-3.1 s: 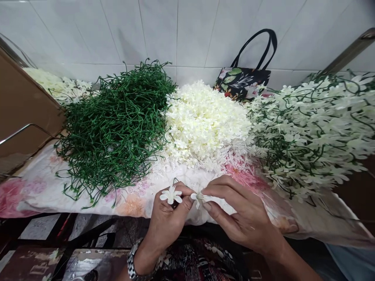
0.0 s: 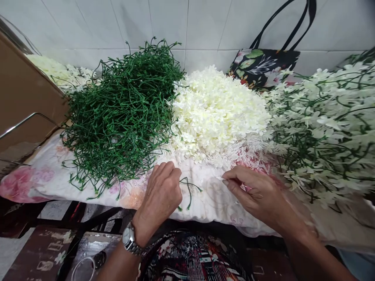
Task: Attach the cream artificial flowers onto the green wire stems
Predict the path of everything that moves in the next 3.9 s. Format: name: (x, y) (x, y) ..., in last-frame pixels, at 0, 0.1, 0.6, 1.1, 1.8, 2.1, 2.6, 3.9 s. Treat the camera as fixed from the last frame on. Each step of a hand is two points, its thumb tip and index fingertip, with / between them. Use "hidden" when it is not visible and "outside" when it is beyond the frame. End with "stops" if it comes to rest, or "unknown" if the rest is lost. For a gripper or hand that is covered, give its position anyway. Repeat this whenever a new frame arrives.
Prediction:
forked green wire stem: (187, 184) (188, 183) (186, 180) (191, 183) (194, 174) (186, 167) (193, 140) (177, 175)
left hand: (174, 176)/(180, 183) (172, 177)/(178, 184) (172, 175)/(179, 175) (180, 186)/(190, 188) (192, 183)/(201, 181) (187, 173)/(190, 174) (187, 140)/(194, 140) (198, 172)/(198, 172)
right hand: (228, 179)/(223, 183) (228, 180)/(224, 185) (224, 188)/(221, 195) (212, 192)/(207, 196) (201, 182)/(198, 190) (214, 176)/(213, 183) (231, 175)/(230, 182) (209, 175)/(207, 187)

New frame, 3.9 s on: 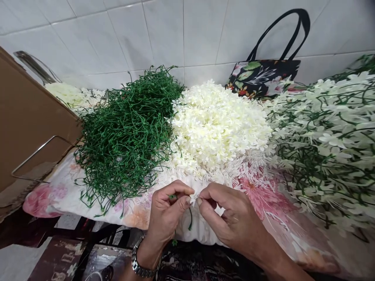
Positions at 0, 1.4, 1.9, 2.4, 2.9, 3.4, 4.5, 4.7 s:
forked green wire stem: (174, 198) (180, 208) (192, 214) (195, 213) (191, 213) (194, 209) stops
cream artificial flower: (194, 200) (197, 203) (197, 211) (199, 211) (195, 212) (198, 208) stops
left hand: (194, 196)/(194, 195) (189, 207)/(197, 203) (194, 210)/(206, 204) (192, 212)/(196, 231) (192, 209)/(194, 226) (191, 209)/(198, 220) (192, 213)/(190, 231) (192, 212)/(190, 230)
right hand: (205, 200)/(203, 211) (204, 206)/(200, 209) (206, 212)/(203, 217) (206, 212)/(202, 217) (202, 211)/(199, 217) (201, 208)/(199, 210) stops

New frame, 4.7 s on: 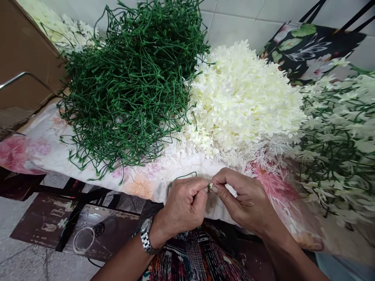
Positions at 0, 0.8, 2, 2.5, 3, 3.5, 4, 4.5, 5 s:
forked green wire stem: (209, 188) (205, 190) (196, 186) (203, 186) (201, 182) (201, 184) (195, 203) (201, 199) (200, 195)
cream artificial flower: (211, 186) (209, 187) (206, 182) (207, 185) (205, 180) (204, 180) (205, 182) (205, 186) (202, 184)
left hand: (204, 188)/(201, 205) (203, 187)/(206, 203) (203, 184)/(197, 200) (202, 186)/(200, 202) (200, 183)/(197, 200) (199, 181)/(193, 198) (203, 181)/(202, 198) (201, 186)/(203, 200) (196, 183)/(198, 199)
right hand: (215, 184)/(215, 191) (215, 185)/(214, 192) (208, 193)/(206, 175) (215, 185)/(207, 186) (212, 182)/(206, 185) (211, 179)/(205, 184) (216, 182)/(205, 186) (217, 188)/(210, 190) (210, 185)/(205, 190)

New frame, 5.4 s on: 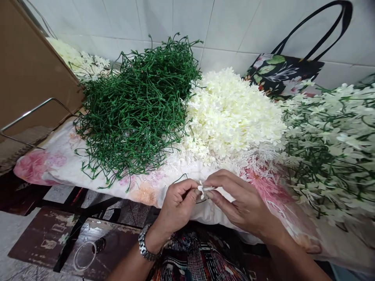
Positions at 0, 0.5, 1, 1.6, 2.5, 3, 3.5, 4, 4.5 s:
forked green wire stem: (200, 198) (202, 203) (201, 197) (203, 206) (184, 171) (194, 155) (192, 158) (200, 190) (201, 193)
cream artificial flower: (202, 190) (209, 203) (206, 197) (196, 195) (174, 174) (186, 166) (198, 158) (203, 187) (195, 196)
left hand: (200, 189)/(200, 203) (207, 197)/(206, 210) (204, 193)/(205, 204) (203, 206)/(198, 199) (193, 173)/(192, 174) (198, 158)/(204, 149) (205, 159)/(202, 165) (210, 186)/(216, 189) (207, 189)/(211, 190)
right hand: (212, 191)/(206, 188) (221, 206)/(214, 203) (217, 198)/(212, 196) (216, 200)/(208, 202) (221, 162)/(221, 171) (237, 172)/(234, 176) (240, 176)/(240, 183) (230, 187)/(227, 194) (224, 193)/(220, 196)

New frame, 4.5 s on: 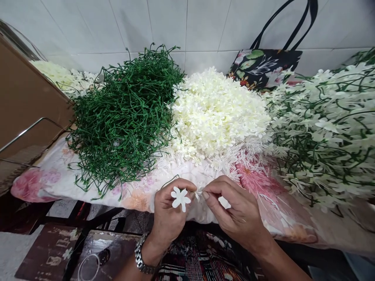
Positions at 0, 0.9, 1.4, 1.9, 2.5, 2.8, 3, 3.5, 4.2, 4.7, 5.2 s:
forked green wire stem: (186, 195) (181, 198) (187, 203) (187, 203) (182, 199) (180, 200) (180, 200) (182, 200) (186, 199) (186, 201) (182, 199)
cream artificial flower: (180, 198) (173, 205) (176, 212) (181, 209) (184, 200) (184, 198) (181, 199) (177, 204) (183, 203) (189, 202) (176, 203)
cream artificial flower: (198, 193) (203, 194) (196, 203) (192, 196) (189, 193) (188, 192) (187, 192) (191, 196) (191, 195) (190, 193) (188, 195)
left hand: (193, 191)/(196, 191) (189, 196)/(199, 190) (188, 205)/(196, 208) (186, 204)/(193, 209) (180, 202)/(188, 208) (179, 201)/(188, 205) (181, 200)/(186, 207) (182, 203)/(183, 212) (182, 203)/(188, 209) (182, 205)/(187, 211) (182, 201)/(188, 206)
right hand: (208, 192)/(204, 197) (209, 196)/(208, 199) (203, 203)/(199, 209) (198, 198)/(193, 201) (195, 194)/(191, 198) (193, 192)/(189, 197) (193, 194)/(189, 196) (197, 204)/(191, 190) (197, 196)/(193, 199) (197, 196)/(192, 201) (196, 201)/(191, 201)

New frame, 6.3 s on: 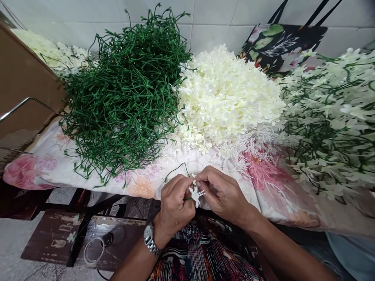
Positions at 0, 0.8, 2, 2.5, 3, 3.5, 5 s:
forked green wire stem: (193, 190) (189, 188) (186, 187) (183, 186) (189, 187) (190, 184) hidden
cream artificial flower: (196, 195) (181, 193) (187, 186) (188, 183) (180, 189) (187, 186) hidden
cream artificial flower: (195, 180) (199, 190) (195, 181) (194, 179) (199, 185) (198, 180) hidden
left hand: (184, 195)/(198, 188) (194, 195)/(192, 206) (192, 191)/(191, 197) (191, 187)/(191, 194) (194, 185)/(199, 190) (190, 184)/(198, 187) (181, 173)/(186, 170)
right hand: (201, 180)/(196, 186) (209, 191)/(200, 188) (201, 183)/(196, 187) (200, 183)/(194, 187) (207, 187)/(202, 190) (206, 180)/(200, 186) outside

